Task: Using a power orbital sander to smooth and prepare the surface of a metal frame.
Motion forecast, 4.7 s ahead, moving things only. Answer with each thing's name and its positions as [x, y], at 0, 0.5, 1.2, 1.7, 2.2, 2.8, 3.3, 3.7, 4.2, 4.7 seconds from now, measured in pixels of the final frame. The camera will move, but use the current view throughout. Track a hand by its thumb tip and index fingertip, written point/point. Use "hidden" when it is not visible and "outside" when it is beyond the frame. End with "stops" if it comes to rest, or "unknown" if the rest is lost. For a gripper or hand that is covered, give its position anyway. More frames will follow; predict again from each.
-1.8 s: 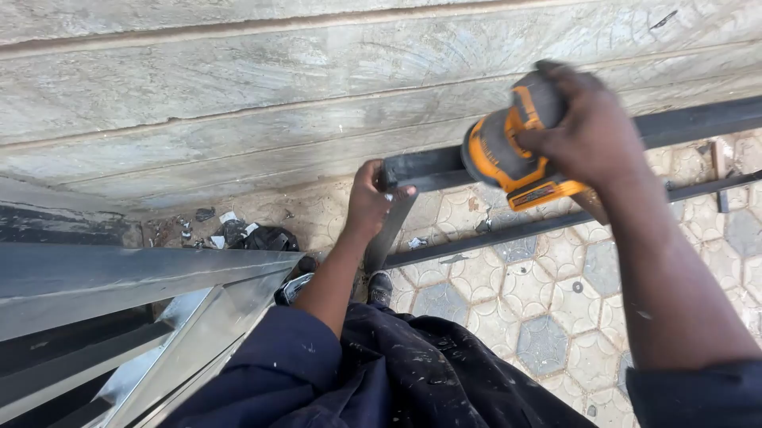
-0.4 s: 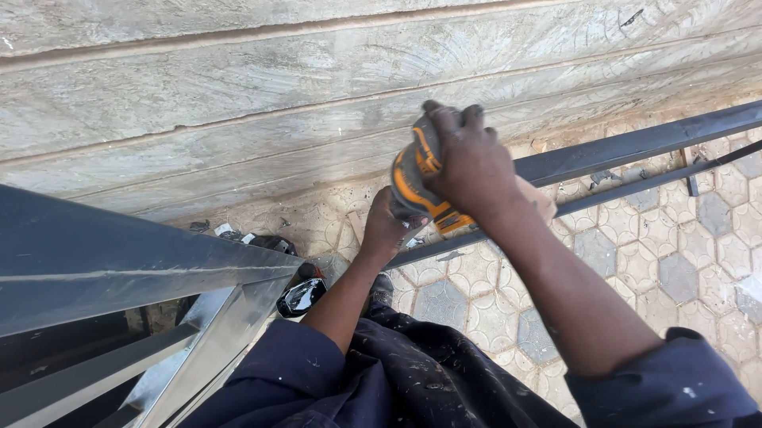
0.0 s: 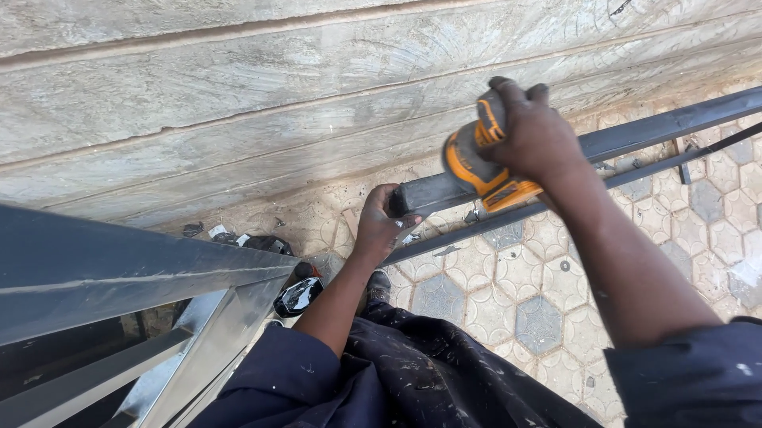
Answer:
orange and grey orbital sander: [488, 155] [417, 166] [477, 146] [493, 164] [622, 146] [639, 156] [533, 229] [505, 229] [540, 214] [574, 196]
dark metal tube frame: [601, 144] [580, 153] [607, 154] [625, 150] [726, 131] [734, 136] [625, 154] [606, 149] [640, 140] [679, 125]
left hand: [420, 219]/[402, 190] [430, 222]/[409, 195] [427, 229]/[407, 203] [433, 219]/[418, 202] [472, 197]/[448, 208] [505, 182]/[470, 202] [500, 165]/[474, 181] [488, 166]/[462, 175] [486, 159]/[476, 169] [539, 146]/[499, 156]
right hand: [480, 155]/[494, 82] [420, 166]/[411, 99] [473, 154]/[474, 85] [496, 169]/[500, 100] [620, 148]/[647, 83] [633, 162]/[697, 104] [550, 231]/[572, 246] [519, 227]/[546, 242] [560, 212]/[584, 225] [591, 196]/[610, 210]

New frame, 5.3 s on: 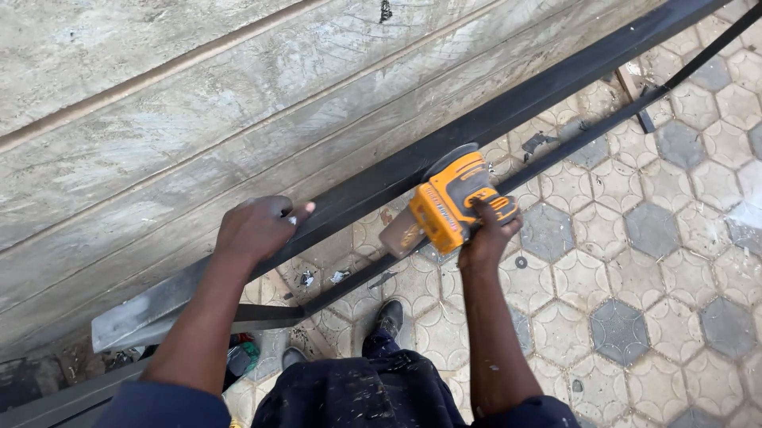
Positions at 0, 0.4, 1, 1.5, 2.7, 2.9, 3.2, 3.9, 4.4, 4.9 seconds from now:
orange and grey orbital sander: [455, 200] [412, 222] [480, 210] [569, 124] [361, 208] [303, 226] [390, 191] [535, 104] [364, 207] [399, 170]
dark metal tube frame: [476, 128] [464, 134] [528, 119] [618, 36] [473, 167] [428, 193] [480, 160] [477, 165] [495, 158] [346, 231]
left hand: [306, 207]/[295, 223] [350, 176]/[356, 173] [473, 140]/[454, 147] [492, 93]/[480, 105] [242, 272]/[227, 234] [210, 290]/[196, 244] [264, 236]/[251, 216] [366, 182]/[364, 192] [244, 246]/[247, 213] [231, 229]/[242, 201]
right hand: [468, 196]/[508, 202] [423, 222]/[466, 225] [497, 212]/[526, 213] [591, 120]/[618, 128] [360, 224]/[345, 157] [307, 241]/[274, 176] [396, 198]/[373, 125] [530, 113]/[525, 35] [374, 223]/[333, 158] [411, 178]/[379, 105]

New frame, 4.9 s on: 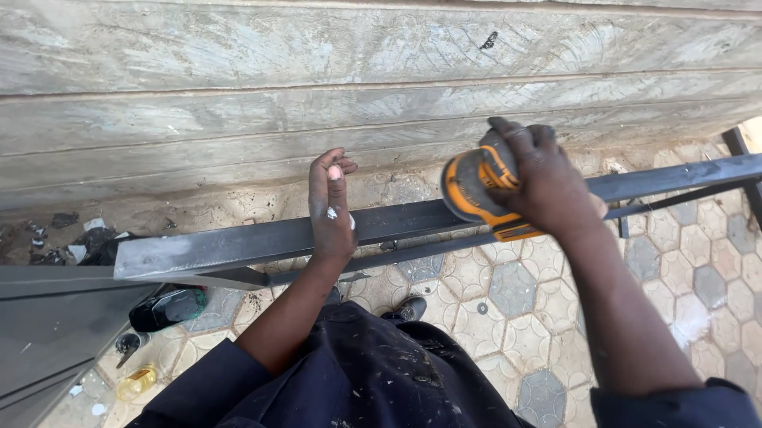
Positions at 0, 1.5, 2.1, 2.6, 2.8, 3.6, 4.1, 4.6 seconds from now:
orange and grey orbital sander: [486, 184] [716, 166] [659, 163] [686, 147] [746, 144] outside [732, 126] outside
dark metal tube frame: [429, 218] [633, 183] [613, 193] [625, 185] [664, 175] [710, 155] [696, 152] [722, 154]
left hand: [330, 173]/[340, 152] [601, 198]/[558, 177] [601, 157]/[564, 142] [621, 168]/[581, 150] [644, 174]/[609, 150] [706, 130]/[663, 140] [714, 100]/[673, 101] [720, 133]/[680, 132]
right hand: [492, 195]/[496, 122] [719, 170]/[748, 114] [661, 167]/[664, 118] [682, 155]/[693, 105] [746, 150]/outside outside [734, 132]/[739, 83] outside

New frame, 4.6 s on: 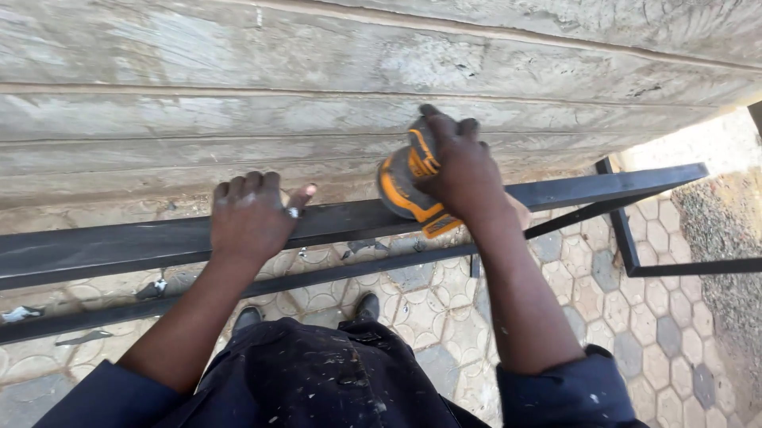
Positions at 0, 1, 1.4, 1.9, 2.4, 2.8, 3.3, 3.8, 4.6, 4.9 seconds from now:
orange and grey orbital sander: [419, 178] [486, 205] [401, 201] [550, 192] [669, 187] [616, 195] [634, 195] [734, 203] [672, 209] [690, 202]
dark metal tube frame: [333, 222] [407, 245] [315, 260] [449, 229] [475, 230] [504, 228] [556, 226] [585, 244] [617, 240] [593, 232]
left hand: [307, 194]/[272, 186] [367, 193]/[364, 160] [353, 202]/[330, 163] [447, 198]/[407, 194] [541, 195]/[511, 198] [557, 172]/[531, 177] [564, 191]/[532, 190] [640, 201]/[603, 203] [666, 196]/[635, 183] [657, 190]/[628, 185]
right hand: [419, 186]/[428, 116] [486, 214]/[482, 150] [404, 212]/[392, 144] [553, 199]/[570, 136] [673, 192]/[685, 139] [615, 200]/[621, 150] [632, 203]/[643, 158] [736, 207]/[752, 160] [670, 213]/[681, 167] [692, 206]/[705, 156]

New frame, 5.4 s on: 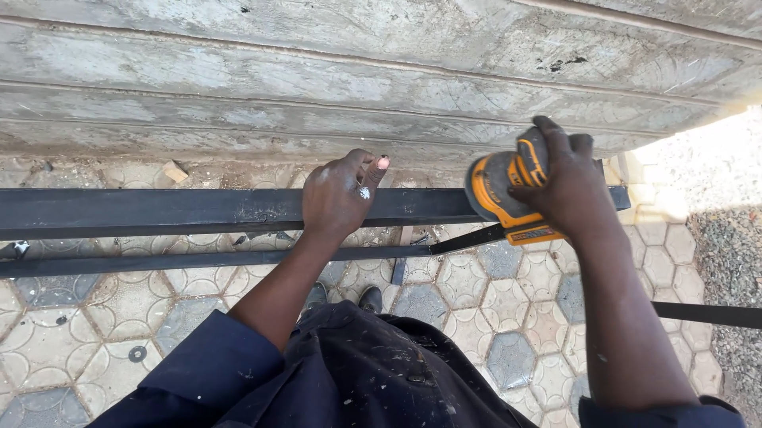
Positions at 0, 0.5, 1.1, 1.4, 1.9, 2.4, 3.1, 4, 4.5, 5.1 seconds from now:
orange and grey orbital sander: [514, 188] [417, 170] [644, 188] [687, 196] [597, 207] [676, 196] [621, 237] [610, 237] [671, 232] [602, 243]
dark metal tube frame: [274, 208] [289, 199] [429, 206] [462, 223] [509, 233] [497, 210] [557, 213] [596, 226] [608, 241] [629, 252]
left hand: [386, 165]/[373, 165] [375, 144]/[363, 129] [540, 181]/[495, 167] [564, 183]/[518, 171] [578, 196]/[540, 163] [571, 171]/[524, 163] [615, 192]/[593, 207] [616, 205]/[596, 223] [619, 219]/[602, 236] [624, 232]/[612, 251]
right hand: [514, 196]/[537, 120] [420, 180]/[430, 103] [646, 194]/[673, 131] [690, 202]/[710, 139] [597, 214]/[606, 161] [681, 202]/[694, 146] [631, 232]/[625, 207] [618, 233]/[613, 204] [682, 231]/[677, 192] [611, 239]/[602, 215]

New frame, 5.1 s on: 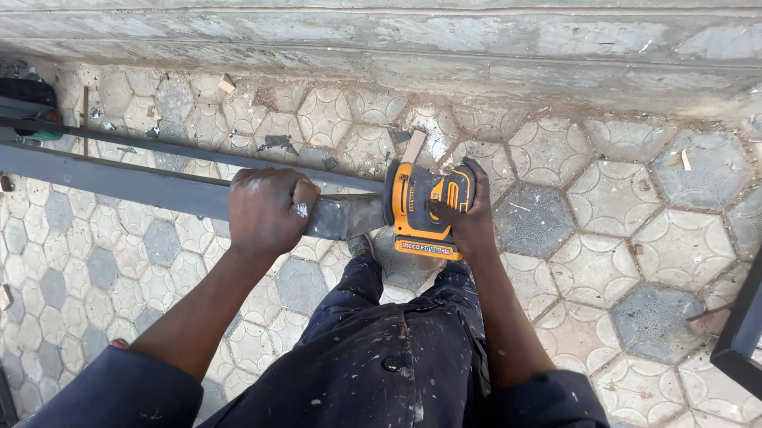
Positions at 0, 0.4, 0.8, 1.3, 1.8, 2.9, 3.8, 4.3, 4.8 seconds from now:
orange and grey orbital sander: [426, 208] [409, 213] [418, 230] [299, 258] [221, 228] [360, 232] [358, 159] [317, 123] [373, 156]
dark metal tube frame: [173, 193] [148, 195] [135, 207] [36, 231] [37, 217] [127, 109] [126, 39] [130, 58] [219, 32]
left hand: [303, 179]/[301, 205] [302, 195]/[303, 217] [299, 199]/[298, 219] [152, 214]/[180, 194] [115, 194]/[137, 164] [304, 90]/[317, 104] [313, 53]/[318, 38] [311, 28]/[322, 30] [383, 25]/outside
right hand: [430, 205]/[464, 167] [416, 215]/[464, 150] [421, 230]/[463, 180] [290, 271]/[300, 174] [232, 237]/[192, 168] [353, 250]/[429, 249] [354, 163]/[403, 187] [286, 135]/[375, 164] [368, 158]/[406, 186]

